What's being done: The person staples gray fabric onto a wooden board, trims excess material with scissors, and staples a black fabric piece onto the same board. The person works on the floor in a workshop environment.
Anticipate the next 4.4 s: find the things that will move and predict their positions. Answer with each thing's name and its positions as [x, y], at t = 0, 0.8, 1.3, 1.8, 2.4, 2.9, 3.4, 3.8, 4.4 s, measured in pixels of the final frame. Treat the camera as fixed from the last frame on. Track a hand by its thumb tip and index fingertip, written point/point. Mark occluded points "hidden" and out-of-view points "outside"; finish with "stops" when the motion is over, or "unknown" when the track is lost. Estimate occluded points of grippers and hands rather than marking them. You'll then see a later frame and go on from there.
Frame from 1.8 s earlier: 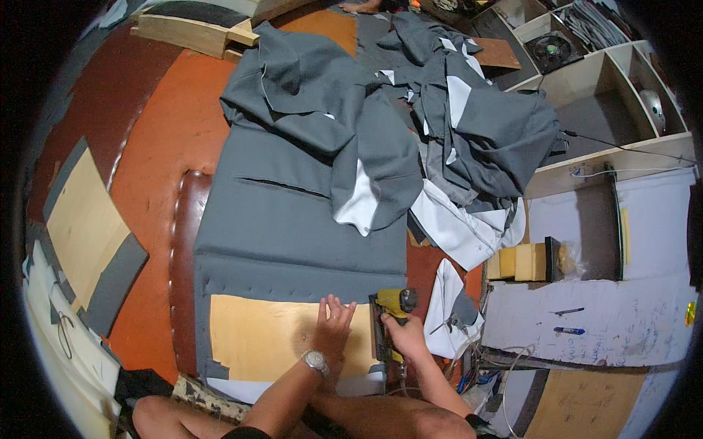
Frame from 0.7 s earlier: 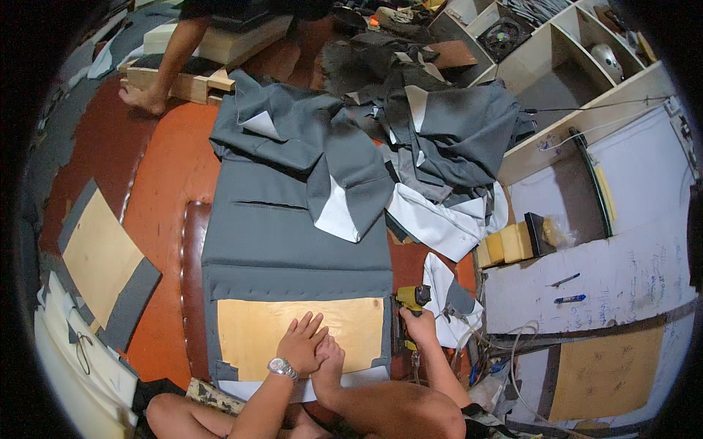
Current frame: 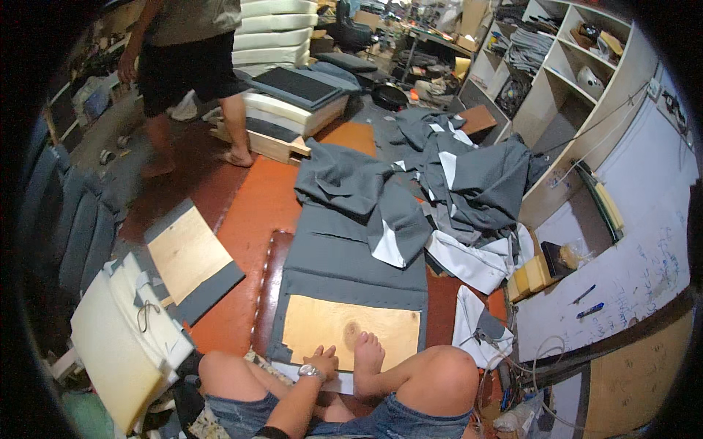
wooden board with gray fabric cover: [351, 329] [351, 329] [351, 329] [351, 329] [351, 329] [351, 329] [351, 329] [351, 329] [352, 279]
left hand: [336, 377]/[336, 363] [329, 356]/[319, 347] outside outside [344, 396]/[344, 391] [326, 345]/[330, 335] [321, 344]/[328, 332] [295, 312]/[280, 285] [284, 302]/[272, 289]
right hand: [451, 385]/[463, 381] [388, 344]/[399, 326] [336, 252]/[346, 237] [297, 366]/[299, 350] [335, 364]/[335, 354] [370, 348]/[371, 336] [367, 346]/[368, 340] [376, 332]/[380, 325] [409, 326]/[416, 313]

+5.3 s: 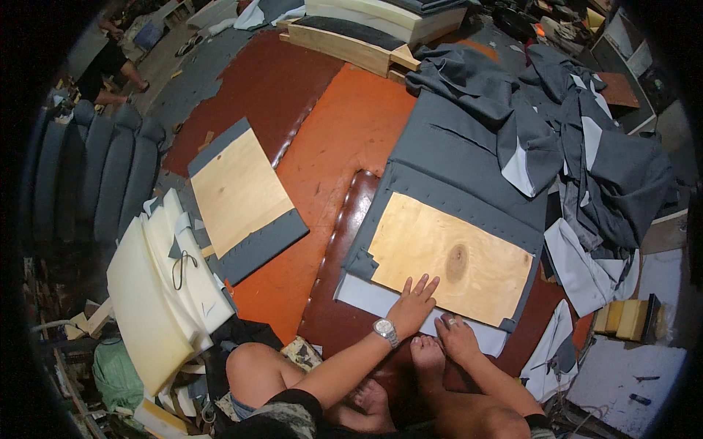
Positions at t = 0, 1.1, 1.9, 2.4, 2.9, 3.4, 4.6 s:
wooden board with gray fabric cover: [453, 256] [449, 258] [452, 256] [452, 258] [454, 259] [485, 221] [455, 249]
left hand: [427, 309]/[425, 303] [408, 323]/[413, 313] [414, 315]/[410, 312] [414, 316]/[415, 311] [439, 298]/[438, 286] [504, 222]/[473, 212] [444, 289]/[437, 259]
right hand: [437, 336]/[439, 318] [427, 339]/[432, 325] [449, 307]/[454, 277] [447, 313]/[448, 279] [455, 310]/[453, 296] [514, 228]/[514, 229] [490, 320]/[496, 314]

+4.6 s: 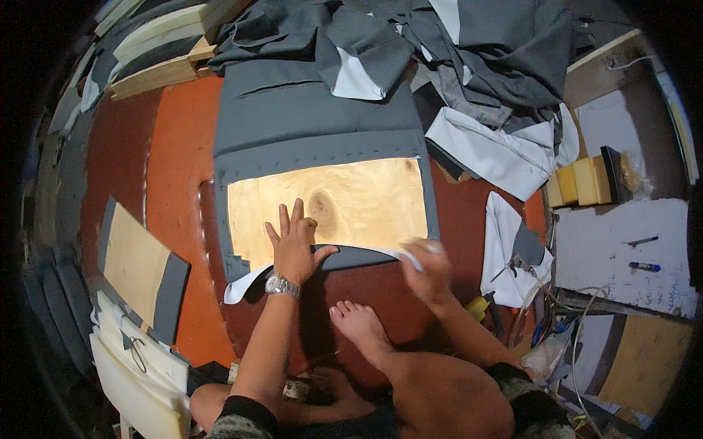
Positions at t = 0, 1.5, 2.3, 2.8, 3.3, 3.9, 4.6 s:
wooden board with gray fabric cover: [326, 203] [325, 207] [346, 208] [346, 210] [348, 212] [349, 209] [351, 202]
yellow and black pneumatic staple gun: [481, 311] [459, 314] hidden hidden hidden hidden [458, 319]
left hand: [335, 250]/[311, 224] [224, 237]/[216, 232] [283, 317]/[272, 307] [282, 312]/[287, 302] [277, 300]/[267, 287] [274, 278]/[254, 265] [263, 259]/[253, 269]
right hand: [402, 258]/[406, 248] [458, 330]/[466, 311] [313, 298]/[306, 293] [309, 311]/[302, 305] [285, 290]/[282, 284] [276, 275]/[277, 269] [459, 342]/[470, 330]

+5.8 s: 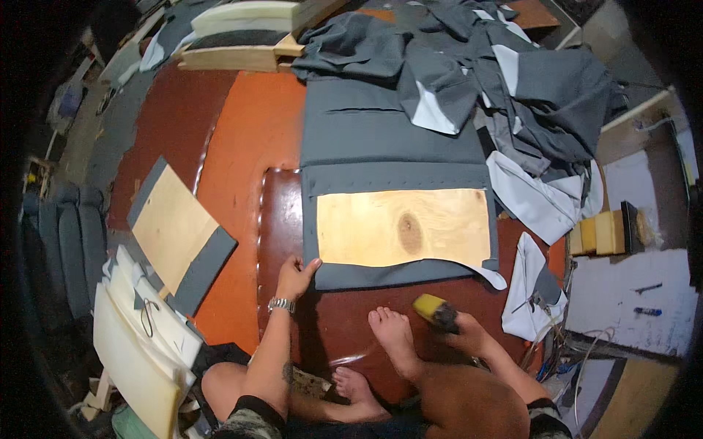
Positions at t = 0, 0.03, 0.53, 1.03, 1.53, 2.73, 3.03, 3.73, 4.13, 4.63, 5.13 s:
wooden board with gray fabric cover: [404, 225] [405, 226] [407, 221] [404, 219] [385, 223] [365, 224] [367, 224] [370, 223] [372, 222] [390, 189] [373, 210]
yellow and black pneumatic staple gun: [438, 314] [427, 311] [331, 273] [445, 326] [460, 337] stops
left hand: [319, 259]/[301, 268] [320, 261]/[302, 269] [324, 260]/[307, 264] [367, 278]/[360, 256] [324, 272]/[320, 264] [418, 323]/[414, 320] [399, 302]/[410, 287] [418, 282]/[419, 267] [421, 274]/[421, 260] [471, 220]/[445, 213] [440, 260]/[430, 249]
right hand: [440, 336]/[436, 321] [429, 331]/[424, 315] [336, 293]/[342, 281] [440, 343]/[449, 324] [484, 305]/[491, 298] [426, 319]/[423, 307] [429, 315]/[424, 307] [440, 283]/[436, 278] [443, 275]/[442, 271] [477, 220]/[475, 217] [452, 261]/[451, 256]

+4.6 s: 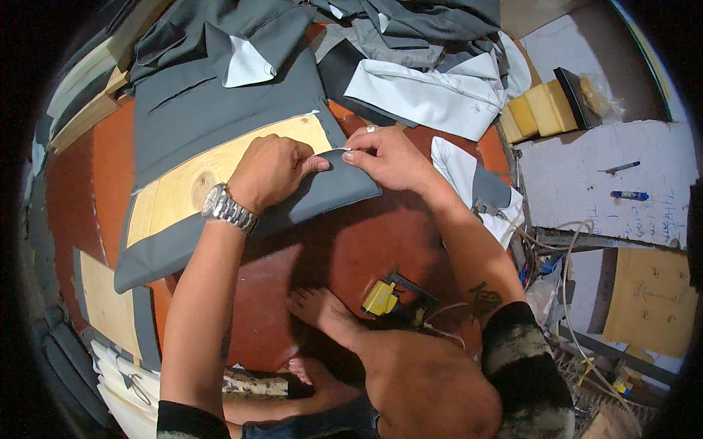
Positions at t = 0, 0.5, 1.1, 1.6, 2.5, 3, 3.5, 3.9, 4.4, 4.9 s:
wooden board with gray fabric cover: [220, 181] [238, 200] [241, 198] [238, 201] [242, 202] [243, 199] [244, 195] [272, 275] [376, 342] [384, 309]
yellow and black pneumatic staple gun: [389, 300] [389, 300] [389, 300] [389, 300] [378, 217] [427, 236] [426, 253] stops
left hand: [329, 166]/[300, 171] [335, 217]/[320, 209] [347, 251]/[348, 227] [359, 243]/[354, 207] [359, 245]/[359, 209] [171, 262]/[156, 268] [163, 265]/[171, 277] [182, 364]/[204, 366] [302, 435]/outside [378, 218]/[382, 252]
right hand: [346, 159]/[347, 155] [351, 212]/[349, 206] [347, 204]/[347, 195] [389, 245]/[395, 236] [375, 238]/[383, 227] [419, 253]/[437, 231] [355, 199]/[368, 195] [446, 153]/[438, 177] [522, 66]/[484, 90] [494, 207]/[478, 161]

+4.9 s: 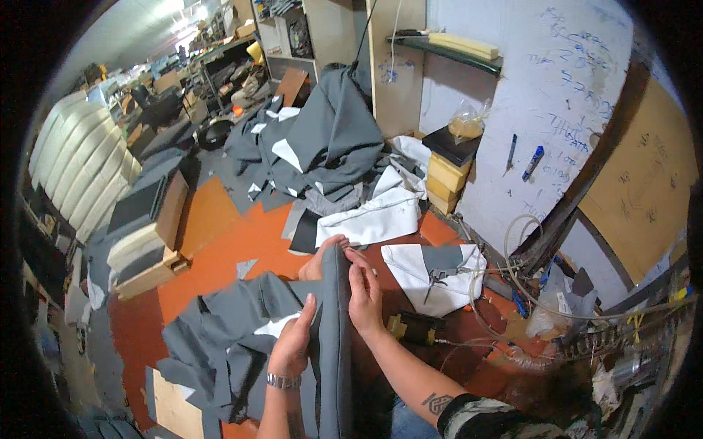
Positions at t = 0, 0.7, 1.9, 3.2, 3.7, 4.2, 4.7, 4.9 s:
wooden board with gray fabric cover: [330, 340] [338, 354] [337, 366] [344, 378] [338, 376] [337, 376] [335, 376] [333, 372]
yellow and black pneumatic staple gun: [412, 327] [412, 327] [430, 331] [407, 321] [407, 332] [397, 347] [396, 370] [455, 374]
left hand: [305, 295]/[328, 317] [321, 305]/[322, 332] [388, 324]/[383, 328] [398, 327]/[397, 332] [394, 356]/[385, 360] [387, 351]/[381, 352] [381, 353]/[376, 351] [348, 393]/[344, 397]
right hand: [354, 268]/[346, 253] [363, 300]/[353, 292] [417, 335]/[421, 321] [419, 338]/[433, 328] [420, 348]/[427, 337] [409, 363]/[423, 348] [410, 385]/[424, 368] [455, 385]/[464, 369]

